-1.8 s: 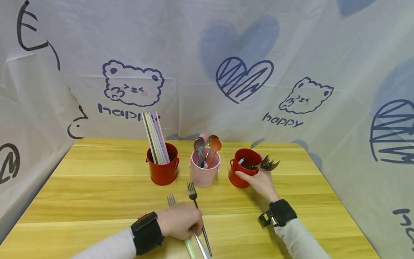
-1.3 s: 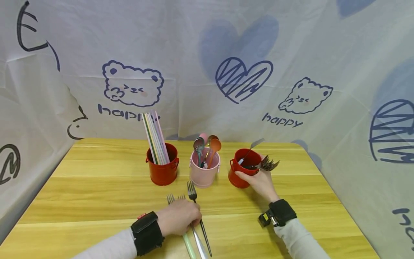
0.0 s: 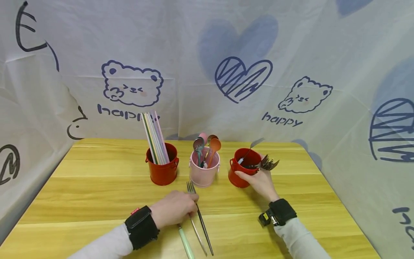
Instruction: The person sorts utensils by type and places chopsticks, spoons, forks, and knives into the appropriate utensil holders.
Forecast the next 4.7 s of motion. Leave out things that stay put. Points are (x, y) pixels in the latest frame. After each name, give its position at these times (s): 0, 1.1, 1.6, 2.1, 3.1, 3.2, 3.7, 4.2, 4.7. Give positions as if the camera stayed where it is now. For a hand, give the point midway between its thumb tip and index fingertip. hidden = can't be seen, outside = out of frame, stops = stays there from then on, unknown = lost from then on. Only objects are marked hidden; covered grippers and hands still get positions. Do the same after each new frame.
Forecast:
silver metal fork: (193, 223) (206, 207) (208, 191) (219, 175) (253, 145) (254, 147) (251, 152) stops
left hand: (191, 211) (200, 198) (209, 187) (222, 170) (251, 149) (252, 152) (246, 166) (233, 173) (215, 185)

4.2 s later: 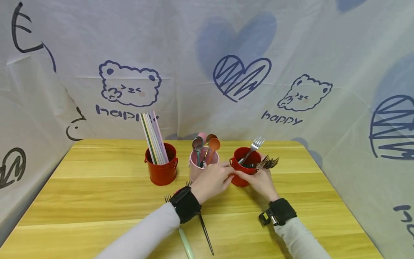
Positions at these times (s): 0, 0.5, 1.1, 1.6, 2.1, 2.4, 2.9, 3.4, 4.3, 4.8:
green-handled fork: (181, 231) (181, 231) (181, 231) (181, 231) (181, 231) (180, 231) (176, 231) (173, 232) (186, 217) (197, 200)
left hand: (232, 173) (214, 184) (196, 194) (188, 200) (186, 211) (185, 215) (184, 217) (183, 218) (191, 206) (196, 197)

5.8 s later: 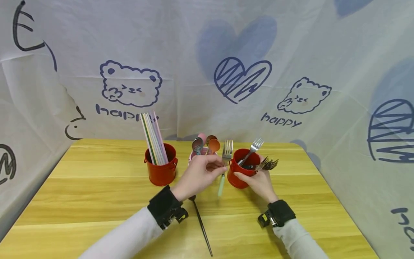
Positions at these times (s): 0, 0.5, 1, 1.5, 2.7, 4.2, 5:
green-handled fork: (224, 169) (239, 146) (248, 149) (248, 155) stops
left hand: (225, 168) (239, 145) (244, 148) (243, 160) (214, 186) (199, 206) (195, 207)

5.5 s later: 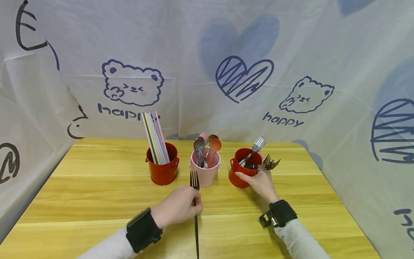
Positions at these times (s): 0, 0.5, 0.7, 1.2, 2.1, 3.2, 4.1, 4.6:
black fork: (196, 214) (204, 195) (209, 185) (221, 169) (245, 142) (255, 151) stops
left hand: (198, 203) (205, 184) (210, 178) (221, 163) (247, 138) (241, 157) (220, 184) (189, 193)

